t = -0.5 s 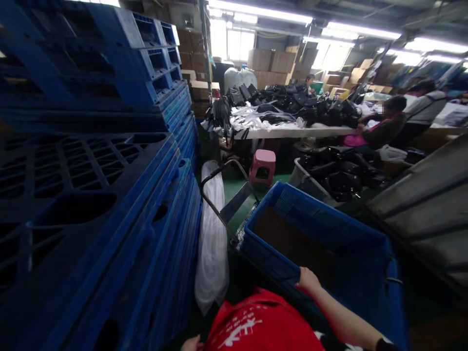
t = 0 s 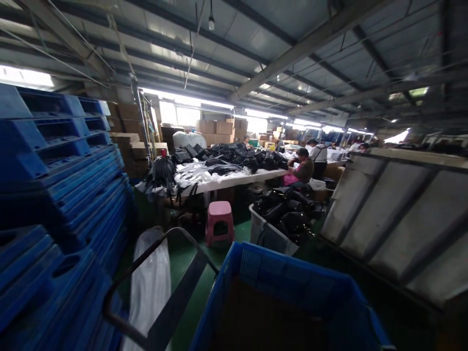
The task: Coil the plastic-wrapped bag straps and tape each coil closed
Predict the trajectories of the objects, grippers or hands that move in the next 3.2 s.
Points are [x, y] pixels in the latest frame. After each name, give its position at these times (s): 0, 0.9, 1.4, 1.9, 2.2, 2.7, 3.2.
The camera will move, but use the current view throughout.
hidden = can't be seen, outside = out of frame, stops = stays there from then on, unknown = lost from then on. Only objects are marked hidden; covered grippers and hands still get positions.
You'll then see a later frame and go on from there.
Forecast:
large blue plastic crate: outside [281, 332] [283, 336] outside outside outside outside
metal platform trolley with handle: [179, 302] [186, 300] [208, 289] [227, 301] [247, 322] outside outside

